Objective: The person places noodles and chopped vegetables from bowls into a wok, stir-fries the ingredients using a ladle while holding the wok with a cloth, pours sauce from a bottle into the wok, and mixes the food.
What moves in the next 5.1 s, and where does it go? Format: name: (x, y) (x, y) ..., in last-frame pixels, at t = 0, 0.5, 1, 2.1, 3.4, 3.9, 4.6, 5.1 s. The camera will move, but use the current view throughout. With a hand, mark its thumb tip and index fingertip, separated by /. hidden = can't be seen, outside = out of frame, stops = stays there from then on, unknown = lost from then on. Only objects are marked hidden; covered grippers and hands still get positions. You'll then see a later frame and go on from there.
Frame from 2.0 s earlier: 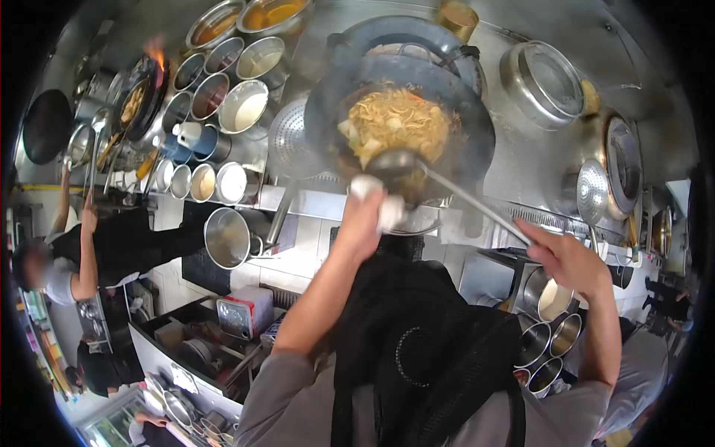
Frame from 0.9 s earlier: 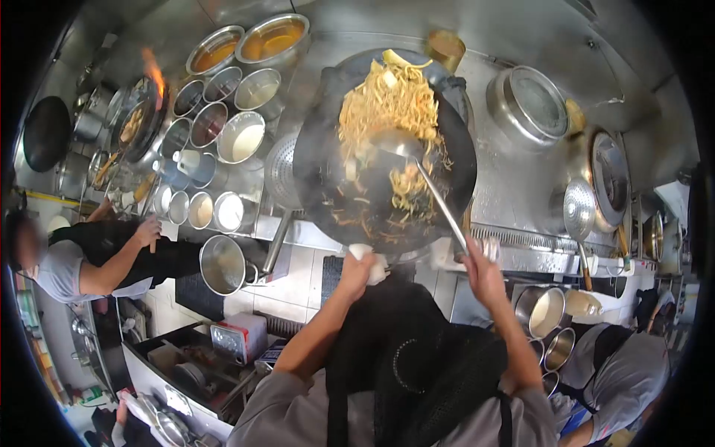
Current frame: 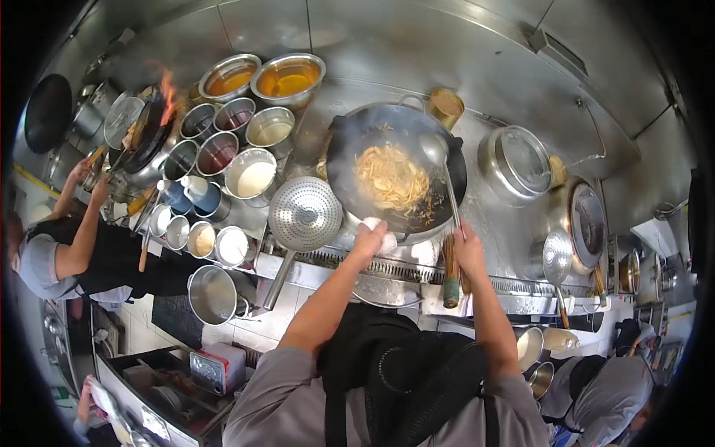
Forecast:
long steel ladle: (450, 192) (414, 216) (430, 249) (466, 227) (450, 204) (412, 180) (449, 207) (449, 210)
white cloth: (380, 235) (305, 274) (332, 277) (317, 284) stops
left hand: (378, 221)/(375, 222) (296, 254)/(307, 254) (330, 261)/(330, 256) (321, 285)/(305, 270) (305, 325)/(282, 315) (227, 291)/(212, 284) (190, 194)/(159, 191) (174, 185)/(152, 194)
right hand: (458, 227)/(463, 213) (456, 253)/(450, 234) (471, 295)/(469, 278) (512, 265)/(509, 249) (461, 236)/(465, 222) (443, 221)/(442, 204) (458, 256)/(466, 243) (454, 259)/(463, 246)

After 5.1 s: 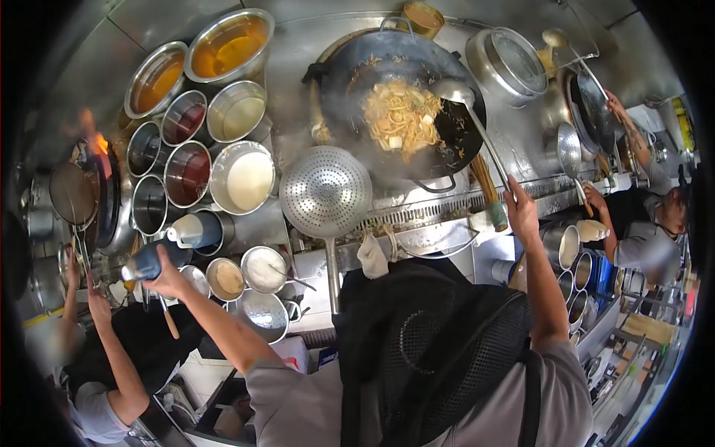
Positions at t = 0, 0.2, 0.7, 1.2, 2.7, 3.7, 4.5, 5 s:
long steel ladle: (486, 140) (478, 133) (489, 157) (498, 156) (465, 166) (452, 147) (484, 145) (465, 126)
dark sauce bottle with white cap: (156, 260) (137, 291) (360, 194) (392, 179) (335, 157) (146, 304) (162, 250) (169, 256)
left hand: (160, 243)/(143, 267) (138, 278)/(112, 287) (378, 190)/(346, 149) (411, 171)/(376, 133) (352, 149)/(307, 111) (140, 285)/(121, 310) (172, 233)/(146, 256) (166, 270)/(139, 291)
right hand: (507, 190)/(510, 175) (503, 190)/(505, 173) (520, 219)/(514, 195) (523, 215)/(515, 189) (496, 219)/(493, 196) (501, 194)/(489, 171) (483, 199)/(493, 178) (471, 170)/(476, 151)

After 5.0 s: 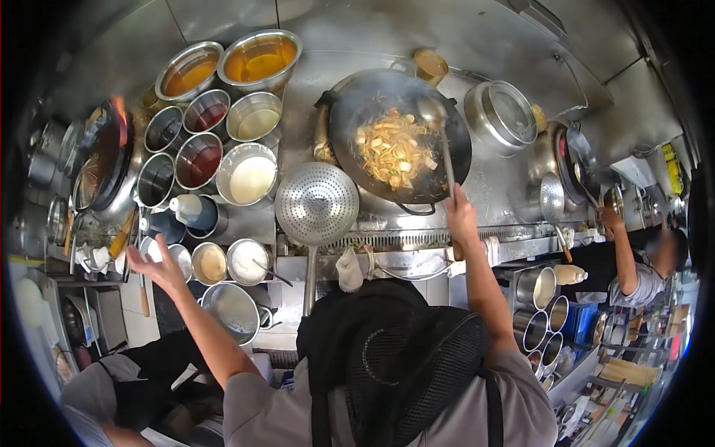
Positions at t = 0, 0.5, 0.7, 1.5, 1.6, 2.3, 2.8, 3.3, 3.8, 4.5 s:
long steel ladle: (448, 160) (476, 184) (475, 184) (470, 195) (465, 208) (451, 170) (472, 215) (461, 174) (444, 166) (502, 182)
left hand: (160, 233)/(129, 246) (241, 242)/(213, 234) (350, 240)/(343, 223) (402, 271)/(398, 258) (405, 270)/(401, 256) (415, 265)/(414, 251) (440, 246)/(443, 223) (440, 244)/(441, 207) stops
right hand: (449, 199)/(457, 184) (491, 231)/(493, 211) (485, 228)/(489, 211) (501, 244)/(498, 222) (505, 252)/(499, 231) (496, 199)/(483, 186) (515, 253)/(508, 238) (478, 213)/(479, 197) (474, 196)/(469, 178) (504, 236)/(509, 218)

